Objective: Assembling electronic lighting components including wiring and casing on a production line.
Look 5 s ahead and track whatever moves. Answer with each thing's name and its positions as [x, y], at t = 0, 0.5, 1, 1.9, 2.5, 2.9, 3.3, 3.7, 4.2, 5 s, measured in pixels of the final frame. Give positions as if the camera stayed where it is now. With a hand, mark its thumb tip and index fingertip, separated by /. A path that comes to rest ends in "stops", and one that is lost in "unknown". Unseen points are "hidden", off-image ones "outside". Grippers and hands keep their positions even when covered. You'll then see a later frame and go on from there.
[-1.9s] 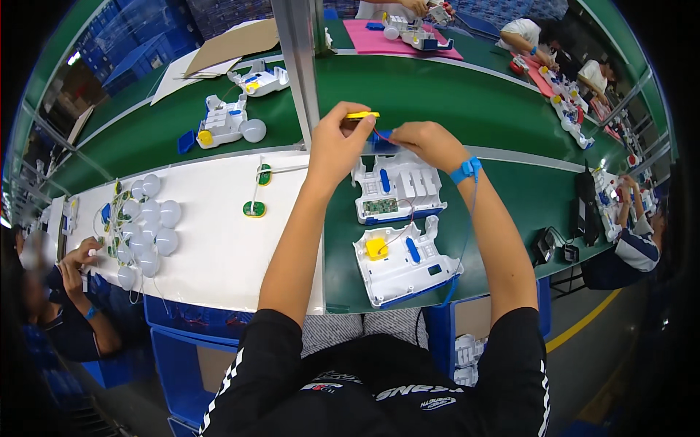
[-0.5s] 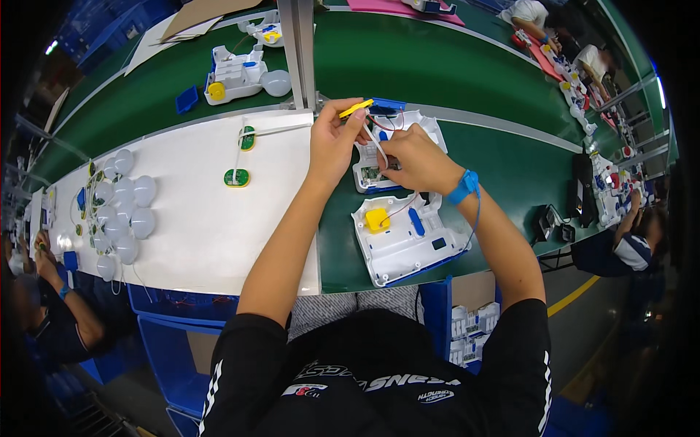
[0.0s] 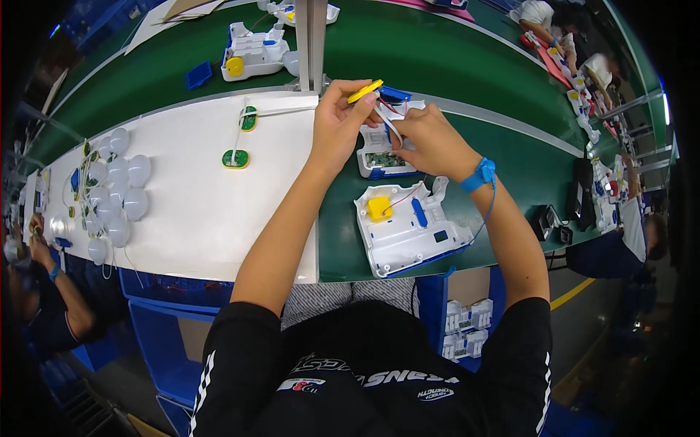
yellow oval light module with wires: [365, 91] [358, 87] [373, 79] [500, 93] [419, 104] [424, 108] [438, 113] [440, 115] [438, 112] [437, 108]
blue battery holder: [394, 95] [387, 93] [399, 93] [424, 157] [435, 191] [423, 193] [420, 192] [419, 193] stops
white casing half with circuit board: [394, 144] [394, 144] [394, 144] [410, 156] [379, 159] [388, 169] [368, 118] [368, 121] hidden hidden
left hand: [373, 97]/[370, 86] [365, 92]/[359, 77] [392, 92]/[389, 62] [494, 106]/[496, 76] [430, 116]/[426, 100] [421, 121]/[425, 102] [428, 126]/[432, 109] [426, 127]/[432, 110] [425, 124]/[432, 106] [422, 120]/[429, 102]
right hand: [403, 153]/[402, 149] [407, 137]/[405, 129] [434, 92]/[432, 83] [430, 115]/[420, 92] [399, 145]/[396, 133] [401, 148]/[389, 136] [416, 152]/[401, 143] [422, 157]/[406, 148] [418, 152]/[405, 146] [410, 153]/[396, 144]

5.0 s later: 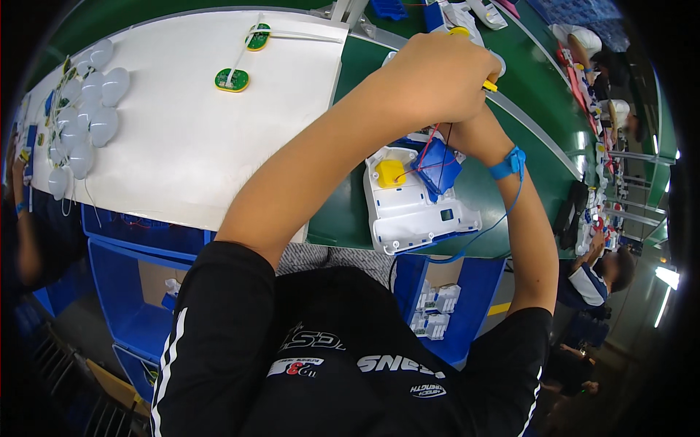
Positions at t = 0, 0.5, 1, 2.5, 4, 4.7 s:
yellow oval light module with wires: [489, 86] [488, 81] [485, 83] [477, 88] [462, 61] [487, 106]
blue battery holder: [437, 166] [438, 167] [438, 166] [437, 169] [487, 219] [489, 195]
white casing half with circuit board: hidden hidden hidden [415, 131] [454, 116] [454, 116]
left hand: [471, 93]/[481, 77] [468, 87]/[480, 73] [466, 90]/[479, 74] [465, 95]/[470, 83] [482, 77]/[472, 66] [503, 130]/[494, 98]
right hand: [435, 121]/[423, 107] [435, 116]/[427, 104] [440, 122]/[426, 112] [428, 120]/[419, 105] [470, 179]/[492, 163] [485, 162]/[492, 177]

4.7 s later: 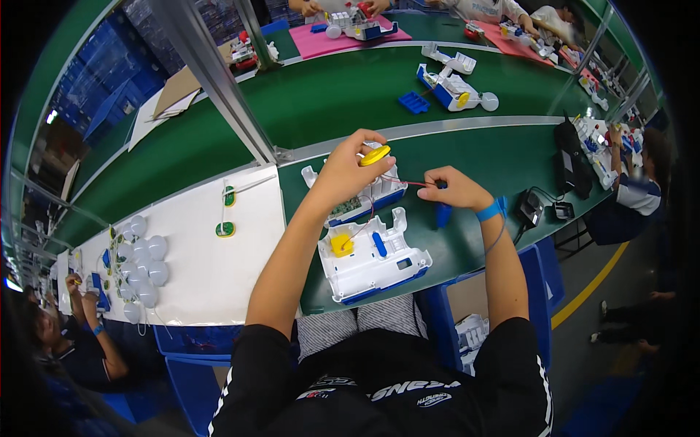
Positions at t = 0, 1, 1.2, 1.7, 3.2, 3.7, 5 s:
yellow oval light module with wires: [374, 155] [408, 174] [403, 172] [390, 165] [391, 173] stops
blue battery holder: [443, 214] [428, 237] [416, 225] [395, 213] stops
white casing half with circuit board: [359, 188] [359, 188] [353, 166] [347, 163] [330, 167] [329, 170] [333, 161]
left hand: [394, 163]/[381, 144] [405, 190]/[396, 167] [374, 183]/[376, 173] [365, 187]/[363, 183] [372, 183]/[371, 172] [372, 187]/[372, 180] [369, 186]/[364, 187]
right hand: [419, 192]/[438, 197] [411, 187]/[402, 170] [405, 184]/[397, 169] [393, 174]/[384, 159] [398, 182]/[390, 165] [401, 189]/[394, 173] [395, 186]/[389, 174]

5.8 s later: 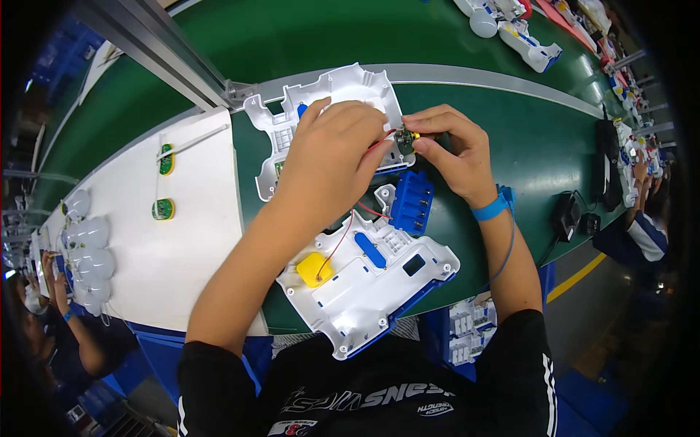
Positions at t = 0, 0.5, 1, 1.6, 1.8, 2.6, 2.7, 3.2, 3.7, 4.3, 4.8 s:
yellow oval light module with wires: [407, 141] [405, 141] [400, 144] [398, 144] [394, 143] [393, 147] [393, 146] [394, 147] [395, 142] [392, 148] [402, 138]
left hand: [383, 150]/[377, 138] [377, 151]/[369, 139] [347, 157]/[329, 144] [367, 167]/[359, 159] [367, 163]/[361, 150] [364, 167]/[366, 152] [365, 167]/[368, 153] [366, 163]/[366, 160] [355, 168]/[351, 156] [328, 165]/[331, 152] [338, 160]/[343, 146]
right hand: [415, 145]/[409, 127] [408, 145]/[409, 131] [398, 159]/[400, 135] [396, 154]/[398, 132] [393, 156]/[395, 134] [392, 164]/[394, 139] [392, 165]/[394, 140] [391, 162]/[394, 140] [390, 172]/[382, 158] [386, 181]/[381, 159] [402, 207]/[391, 123]

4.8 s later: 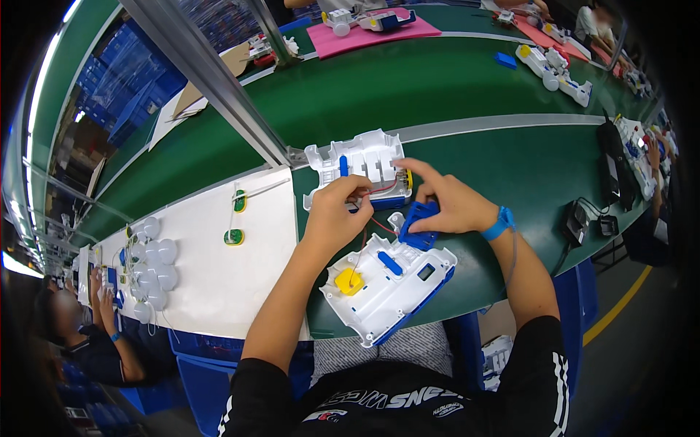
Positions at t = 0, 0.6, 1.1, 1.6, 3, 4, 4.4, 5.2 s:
yellow oval light module with wires: [408, 179] [404, 180] [407, 180] [408, 177] [410, 169] stops
blue battery holder: [420, 224] [375, 259] [365, 236] [364, 238] [368, 225] [382, 232] [381, 250] [381, 250]
white casing half with yellow insert: [387, 283] [387, 283] [387, 283] [387, 283] [390, 283] [385, 261] stops
left hand: [366, 200]/[368, 189] [360, 199]/[361, 193] [355, 197]/[354, 188] [361, 199]/[363, 191] [361, 201]/[363, 187] [374, 231]/[368, 224] [371, 191]/[362, 188] [364, 202]/[369, 198]
right hand: [415, 230]/[400, 170] [409, 231]/[395, 219] [405, 208]/[396, 193] [406, 202]/[394, 187] [398, 240]/[397, 224] [405, 215]/[403, 202] [413, 197]/[407, 173] [412, 194]/[403, 179]

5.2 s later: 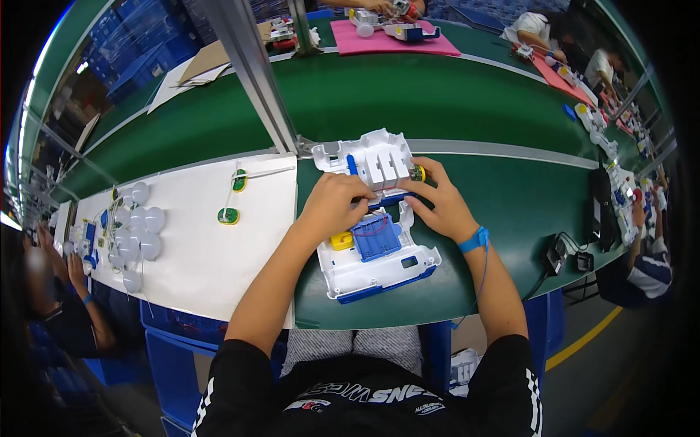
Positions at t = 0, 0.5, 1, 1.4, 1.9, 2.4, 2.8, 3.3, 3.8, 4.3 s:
yellow oval light module with wires: [419, 174] [417, 181] [426, 182] [431, 181] [422, 180] [422, 180] hidden hidden hidden hidden
white casing half with circuit board: [367, 166] [370, 174] [378, 173] [355, 182] stops
white bulb with wire: [151, 247] [151, 247] [151, 247] [151, 247] [151, 242] [119, 215] [191, 194] [244, 168] [270, 175] [286, 181]
left hand: [363, 200]/[368, 197] [372, 188]/[378, 178] [374, 184]/[375, 173] [234, 254]/[231, 244] [168, 237]/[152, 226] [105, 206]/[118, 179] [161, 160]/[208, 148] [253, 172]/[252, 142] [300, 186]/[276, 154] [317, 192]/[291, 162]
right hand: [409, 200]/[404, 185] [423, 185]/[422, 175] [432, 183]/[430, 173] [451, 171]/[441, 163] [479, 177]/[467, 171] [426, 191]/[408, 172] [294, 188]/[287, 170] [362, 172]/[363, 174] [312, 176]/[308, 166] [327, 192]/[324, 184]

